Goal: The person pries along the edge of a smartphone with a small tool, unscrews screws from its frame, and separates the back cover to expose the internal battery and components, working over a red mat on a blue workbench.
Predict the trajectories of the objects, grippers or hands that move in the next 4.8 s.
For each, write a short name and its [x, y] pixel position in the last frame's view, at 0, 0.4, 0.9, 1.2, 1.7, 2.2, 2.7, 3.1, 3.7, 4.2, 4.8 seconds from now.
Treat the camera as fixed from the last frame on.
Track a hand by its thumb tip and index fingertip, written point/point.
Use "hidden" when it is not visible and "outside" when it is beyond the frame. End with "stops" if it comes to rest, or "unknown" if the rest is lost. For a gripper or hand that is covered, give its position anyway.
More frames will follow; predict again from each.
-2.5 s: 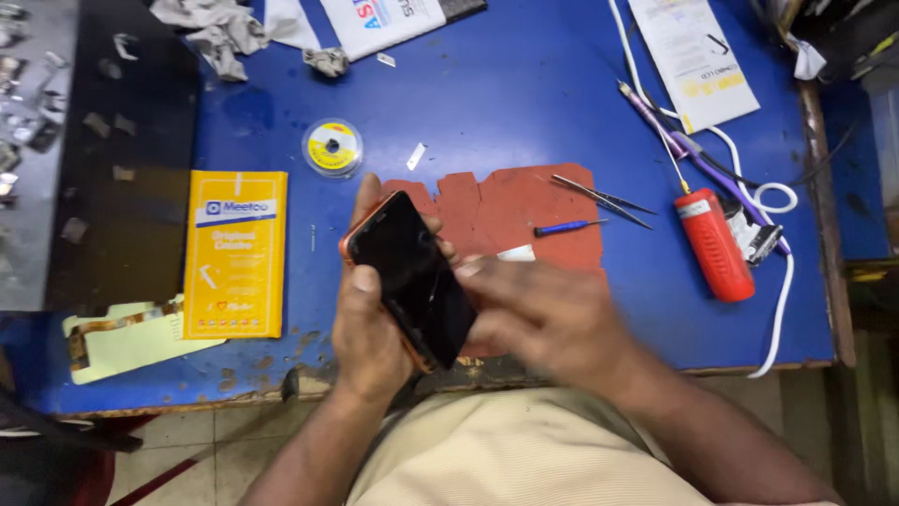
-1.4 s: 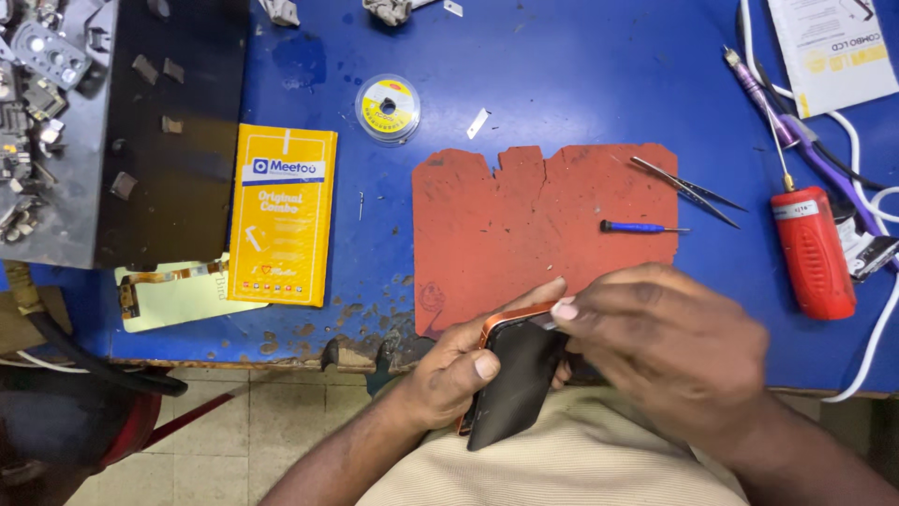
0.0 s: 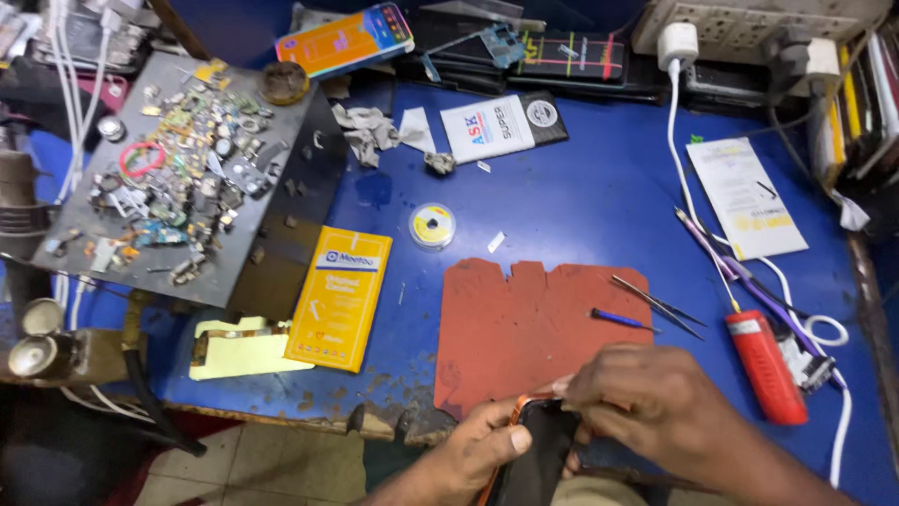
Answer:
orange smartphone with black screen: [534, 453] [532, 475] [528, 468] [531, 472] [533, 473] [535, 472] [534, 456] [535, 461] [530, 470] [539, 483] [534, 475]
small metal prying blade: [569, 406] [570, 415] [563, 407] [564, 408] [569, 413] [566, 410] [579, 405] [576, 411] [575, 414] [581, 428] [572, 414]
left hand: [524, 433]/[570, 418] [530, 457]/[575, 403] [523, 456]/[562, 397] [533, 462]/[568, 400] [525, 443]/[567, 400] [523, 433]/[566, 408] [528, 454]/[566, 392] [535, 461]/[571, 394] [528, 459]/[573, 406] [529, 469]/[561, 431] [517, 444]/[554, 421]
right hand: [581, 413]/[570, 397] [591, 428]/[584, 411] [580, 423]/[577, 405] [604, 417]/[586, 404] [614, 401]/[582, 400] [602, 395]/[572, 399] [613, 415]/[590, 389] [600, 418]/[588, 396] [604, 428]/[584, 400] [611, 425]/[579, 418] [602, 423]/[579, 406]

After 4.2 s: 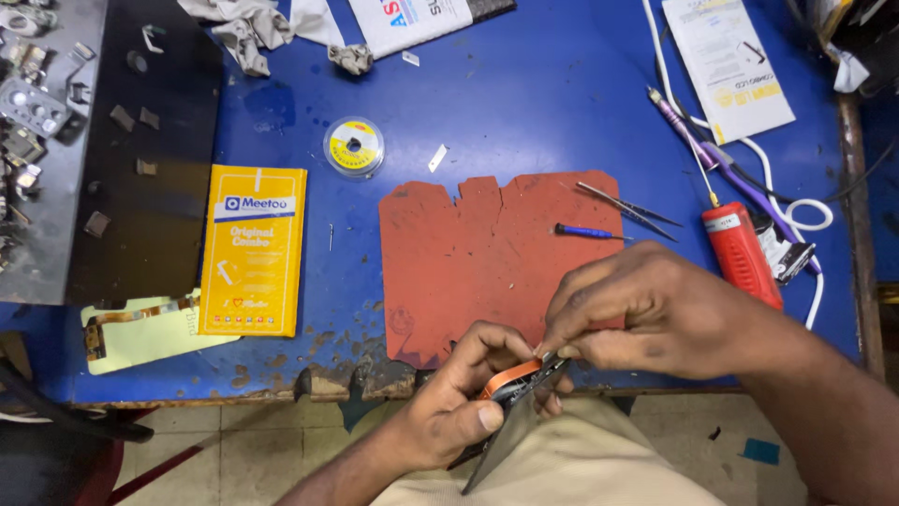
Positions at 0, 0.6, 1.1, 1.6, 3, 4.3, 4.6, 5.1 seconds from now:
orange smartphone with black screen: [508, 419] [502, 412] [504, 418] [508, 425] [505, 424] [483, 317] [479, 318] [471, 323]
small metal prying blade: [549, 361] [538, 349] [544, 353] [552, 366] [555, 361] [592, 259] stops
left hand: [496, 410]/[530, 357] [480, 386]/[521, 349] [491, 410]/[518, 351] [493, 421]/[522, 361] [490, 413]/[519, 359] [489, 311]/[441, 227] [483, 315]/[438, 229] [469, 323]/[434, 234]
right hand: [582, 349]/[547, 347] [572, 350]/[546, 335] [578, 357]/[554, 333] [587, 365]/[558, 352] [590, 356]/[563, 353] [512, 325]/[504, 280] [511, 330]/[500, 281] [506, 339]/[497, 284]

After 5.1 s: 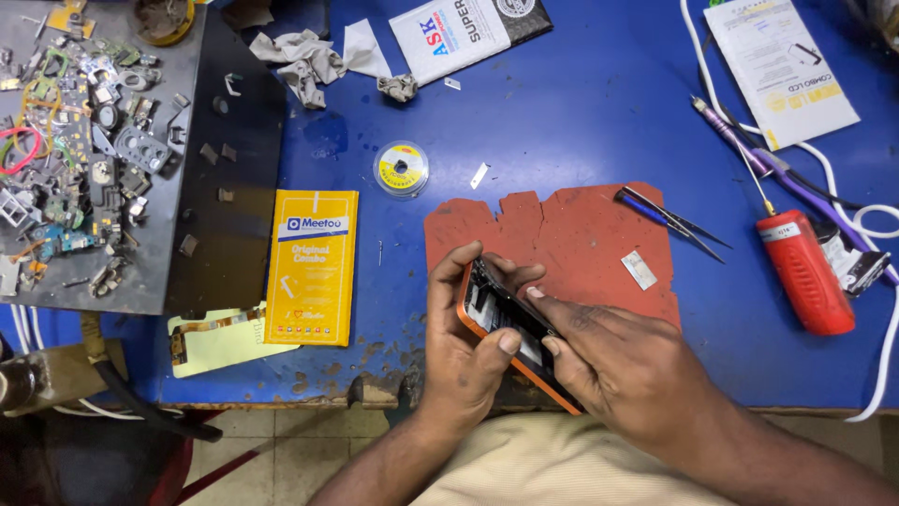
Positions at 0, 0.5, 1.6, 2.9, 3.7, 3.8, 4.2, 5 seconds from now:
orange smartphone with black screen: [517, 333] [513, 334] [514, 338] [513, 338] [504, 338] [503, 338] [492, 333] [498, 329]
left hand: [516, 333]/[480, 248] [510, 336]/[476, 249] [504, 344]/[475, 251] [485, 346]/[468, 251] [446, 328]/[456, 239] [443, 325]/[454, 239] [428, 313]/[442, 235] [424, 311]/[440, 231]
right hand: [552, 349]/[542, 295] [548, 353]/[544, 304] [559, 352]/[544, 299] [575, 326]/[551, 290] [554, 339]/[540, 293] [552, 342]/[537, 293] [554, 362]/[528, 295] [572, 337]/[535, 293]

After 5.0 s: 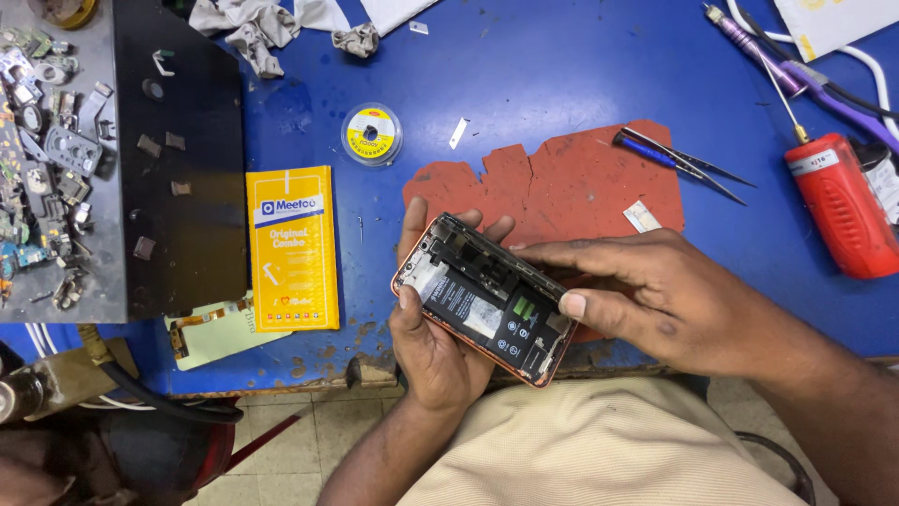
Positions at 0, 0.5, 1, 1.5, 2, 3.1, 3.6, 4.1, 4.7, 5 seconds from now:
orange smartphone with black screen: [486, 299] [498, 292] [491, 305] [496, 301] [494, 300] [498, 286] [499, 280] [500, 268] [476, 299] [481, 316]
left hand: [398, 290]/[419, 198] [460, 307]/[427, 202] [463, 337]/[420, 203] [466, 334]/[422, 201] [462, 333]/[420, 199] [462, 327]/[433, 194] [459, 325]/[432, 193] [399, 270]/[426, 184] [353, 303]/[415, 212] [377, 314]/[430, 254]
right hand: [568, 302]/[528, 256] [579, 278]/[538, 245] [571, 304]/[532, 261] [572, 297]/[534, 257] [571, 295]/[531, 258] [587, 262]/[544, 236] [595, 253]/[551, 234] [539, 317]/[528, 234] [512, 356]/[509, 275] [525, 350]/[510, 311]

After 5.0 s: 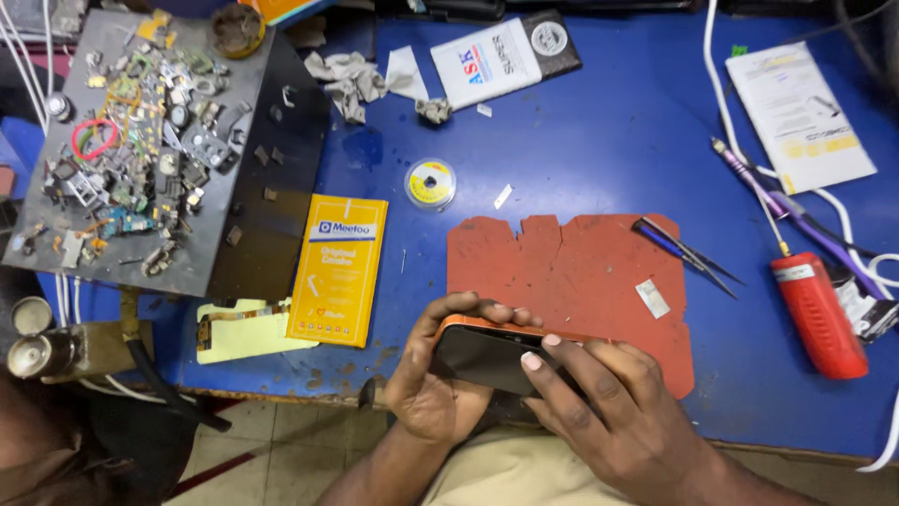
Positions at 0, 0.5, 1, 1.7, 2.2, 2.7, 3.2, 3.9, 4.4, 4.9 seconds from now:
orange smartphone with black screen: [506, 360] [505, 365] [516, 368] [527, 379] [525, 384] stops
left hand: [415, 341]/[470, 297] [422, 342]/[465, 323] [413, 342]/[452, 325] [426, 353]/[465, 332] [428, 359]/[470, 340] [432, 365]/[472, 343] [432, 364]/[472, 342] [436, 369]/[474, 348] stops
right hand: [536, 401]/[533, 359] [534, 411]/[532, 375] [574, 403]/[602, 344] [558, 403]/[575, 349] [550, 411]/[561, 366] [534, 403]/[551, 367] [533, 404]/[542, 367] [534, 402]/[545, 371] [531, 394]/[528, 359] [534, 396]/[531, 365]

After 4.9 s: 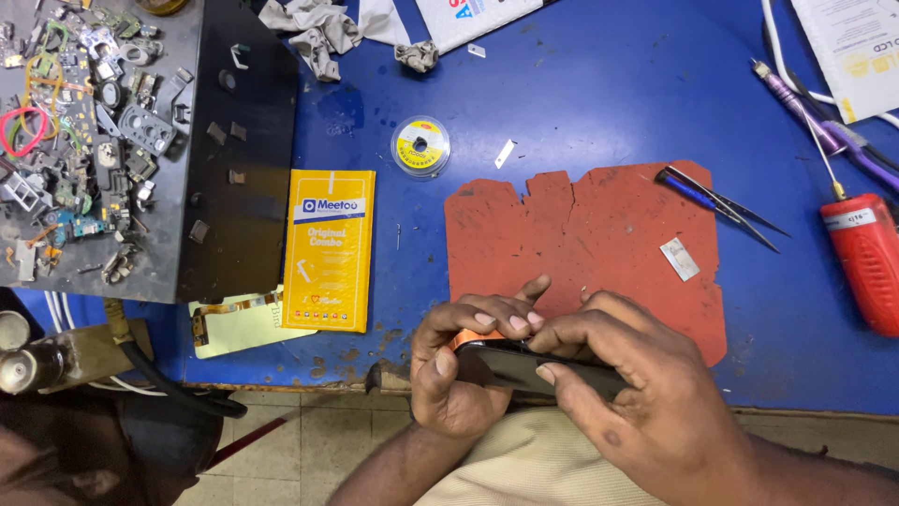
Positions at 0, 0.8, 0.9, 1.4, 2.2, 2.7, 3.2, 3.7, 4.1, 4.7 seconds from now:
orange smartphone with black screen: [539, 368] [544, 368] [543, 370] [539, 371] [546, 367] [541, 369] [552, 361] [546, 362] [555, 353] [556, 356]
left hand: [444, 359]/[484, 329] [452, 356]/[486, 326] [452, 360]/[489, 330] [453, 361]/[491, 338] [460, 361]/[499, 328] [459, 363]/[499, 333] [460, 353]/[499, 317] [468, 356]/[507, 325] [468, 346]/[503, 306] [473, 354]/[518, 327]
right hand: [551, 376]/[546, 344] [548, 380]/[539, 336] [546, 382]/[539, 343] [550, 386]/[539, 357] [551, 381]/[536, 343] [556, 385]/[543, 355] [557, 377]/[538, 338] [563, 376]/[544, 352] [562, 365]/[546, 324] [569, 363]/[556, 344]

